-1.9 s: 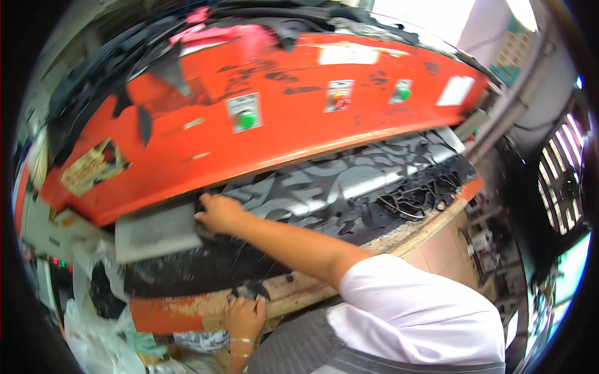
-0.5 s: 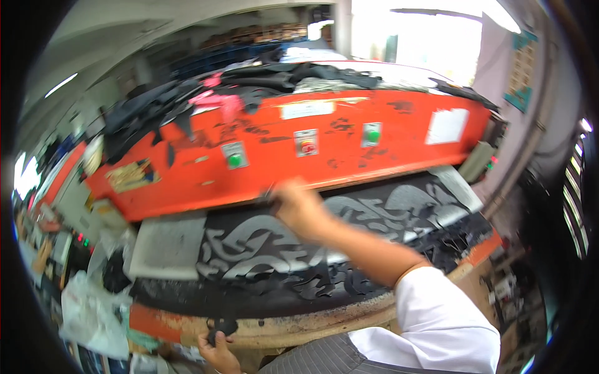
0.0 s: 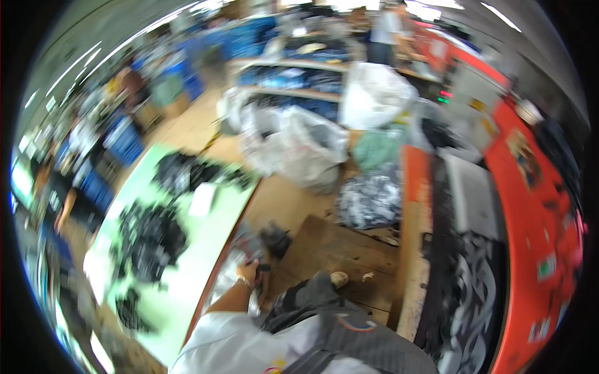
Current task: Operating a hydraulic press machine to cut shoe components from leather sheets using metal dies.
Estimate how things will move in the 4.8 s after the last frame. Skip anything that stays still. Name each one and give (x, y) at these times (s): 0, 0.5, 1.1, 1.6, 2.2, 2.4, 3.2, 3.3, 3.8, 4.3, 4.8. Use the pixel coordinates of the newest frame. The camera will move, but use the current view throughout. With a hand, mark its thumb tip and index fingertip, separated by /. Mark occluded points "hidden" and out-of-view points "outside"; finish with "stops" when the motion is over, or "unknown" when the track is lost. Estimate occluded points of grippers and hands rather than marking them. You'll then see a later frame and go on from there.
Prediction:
crescent-shaped metal cutting die: (430, 370) (430, 370) (430, 370) (430, 370) (430, 370) (430, 370) outside outside (483, 296) (480, 231) (477, 240)
black leather sheet: (473, 299) (473, 299) (461, 311) (467, 316) (471, 315) (470, 321) (472, 323) (472, 323) (476, 298) (482, 287) (482, 287)
stack of small black leather pieces: (262, 271) (165, 215) hidden hidden hidden hidden hidden hidden hidden hidden hidden
left hand: (253, 260)/(255, 262) (167, 216)/(170, 212) (475, 176)/(475, 174) (492, 203)/(487, 196) (472, 201)/(465, 194) (466, 198)/(458, 190) (402, 268)/(416, 264) (403, 258)/(409, 255) (466, 221)/(470, 219) (464, 218)/(470, 213) (471, 213)/(484, 208)

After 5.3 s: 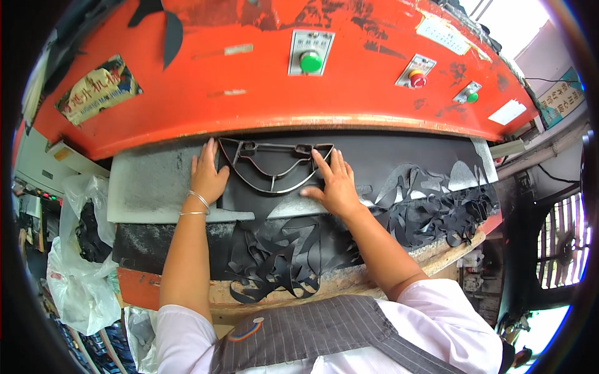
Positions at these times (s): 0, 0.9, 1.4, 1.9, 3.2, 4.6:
crescent-shaped metal cutting die: (275, 165) hidden hidden (265, 161) (307, 146) (313, 149)
sliding press table with white cutting board: (314, 215) (346, 278) (318, 229) (315, 216) (315, 216) (319, 221)
left hand: (221, 168)/(208, 141) (336, 273)/(322, 275) (282, 305)/(273, 304) (267, 239)/(259, 228) (254, 167)/(251, 158) (247, 168)/(243, 158)
right hand: (305, 192)/(321, 151) (454, 206)/(465, 187) (349, 303)/(349, 287) (273, 194)/(255, 190) (341, 142)/(346, 134) (355, 178)/(363, 148)

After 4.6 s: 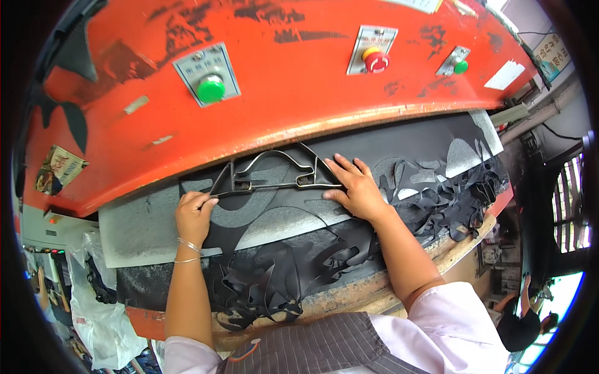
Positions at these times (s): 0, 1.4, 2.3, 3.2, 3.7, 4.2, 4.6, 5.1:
crescent-shaped metal cutting die: (274, 171) (320, 195) (277, 283) (372, 147) (340, 153) (350, 149) (354, 153) hidden
sliding press table with white cutting board: (314, 229) (308, 205) (324, 215) (324, 215) (324, 215) (324, 215) (330, 222) (387, 273)
left hand: (213, 203)/(207, 194) (295, 331)/(290, 331) (244, 270)/(282, 269) (400, 237)/(393, 218) (332, 191)/(323, 178) (335, 193)/(327, 183) (341, 193)/(331, 183) (234, 218)/(235, 222)
right hand: (326, 194)/(330, 157) (321, 328)/(318, 318) (314, 277)/(293, 275) (398, 185)/(383, 158) (374, 174)/(359, 143) (378, 169)/(382, 148) (382, 171)/(384, 145) (503, 87)/(513, 87)

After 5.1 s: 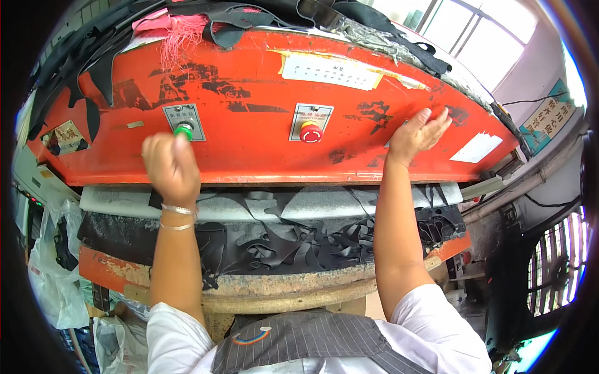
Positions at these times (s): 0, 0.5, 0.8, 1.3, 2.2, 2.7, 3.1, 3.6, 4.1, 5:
crescent-shaped metal cutting die: hidden hidden hidden (297, 157) (320, 149) (321, 148) (321, 148) (347, 159) (331, 155) (311, 150)
sliding press table with white cutting board: (276, 229) (281, 231) (282, 226) (289, 227) (289, 227) (289, 227) (293, 237) (296, 227) stops
left hand: (185, 133)/(185, 143) (286, 296)/(279, 293) (287, 290)/(280, 287) (286, 224)/(281, 212) (271, 164)/(268, 151) (266, 162)/(264, 157) (269, 161)/(267, 157) (210, 125)/(212, 130) (265, 222)/(251, 232) (300, 260)/(295, 261)
right hand: (425, 108)/(447, 112) (314, 306)/(309, 283) (314, 293)/(312, 276) (275, 182)/(264, 179) (345, 145)/(346, 146) (346, 177)/(352, 150) (349, 175)/(354, 152) (387, 130)/(398, 126) (333, 246)/(338, 222) (334, 170)/(346, 142)

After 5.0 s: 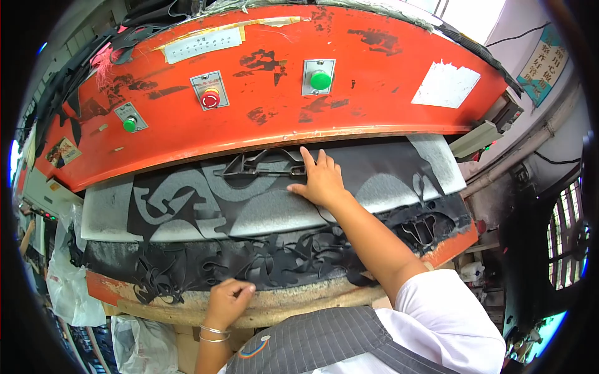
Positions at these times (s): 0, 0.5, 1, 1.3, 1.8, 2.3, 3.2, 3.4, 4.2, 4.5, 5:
crescent-shaped metal cutting die: (269, 165) (269, 236) (335, 160) (343, 153) (340, 159) (347, 160) hidden hidden (359, 171) (346, 159) (360, 132)
sliding press table with white cutting board: (276, 236) (276, 236) (276, 236) (276, 236) (276, 236) (276, 236) (276, 236) (276, 236) (293, 233) (299, 236) (299, 236)
left hand: (252, 290)/(250, 289) (219, 194)/(241, 195) (318, 178)/(331, 168) (316, 182)/(311, 173) (314, 188)/(309, 179) (319, 189)/(314, 181) (89, 206)/(97, 198) (130, 223)/(139, 228) (332, 304)/(324, 306) (336, 216)/(331, 207) (322, 197)/(316, 185)
right hand: (292, 187)/(304, 151) (309, 221)/(295, 200) (340, 224)/(343, 182) (368, 182)/(356, 162) (361, 183)/(364, 152) (368, 183)/(375, 168) (314, 159)/(325, 150) (342, 225)/(350, 215) (379, 283)/(371, 274) (319, 177)/(314, 175) (374, 100)/(372, 96)

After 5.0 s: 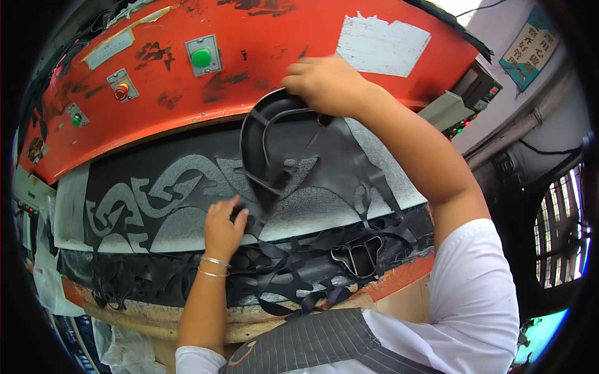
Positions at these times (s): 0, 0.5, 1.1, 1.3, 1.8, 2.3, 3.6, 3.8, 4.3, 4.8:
crescent-shaped metal cutting die: (276, 140) (298, 153) (302, 149) (303, 151) (299, 158) hidden (284, 154) (296, 157) (254, 327) outside
sliding press table with white cutting board: (239, 245) (239, 245) (239, 245) (239, 245) (248, 242) (237, 228) stops
left hand: (244, 215)/(238, 200) (246, 181)/(240, 175) (239, 177)/(236, 173) (241, 180)/(238, 176) (219, 177)/(213, 163) (63, 195)/(50, 185) (250, 295)/(248, 295) (234, 277)/(237, 278) (181, 304)/(225, 299) outside
right hand: (296, 96)/(294, 91) (325, 142)/(327, 140) (339, 178)/(341, 145) (341, 181)/(343, 148) (340, 181)/(351, 146) (183, 134)/(201, 116) (298, 171)/(313, 133) (310, 180)/(321, 150) (269, 305)/(249, 297) outside

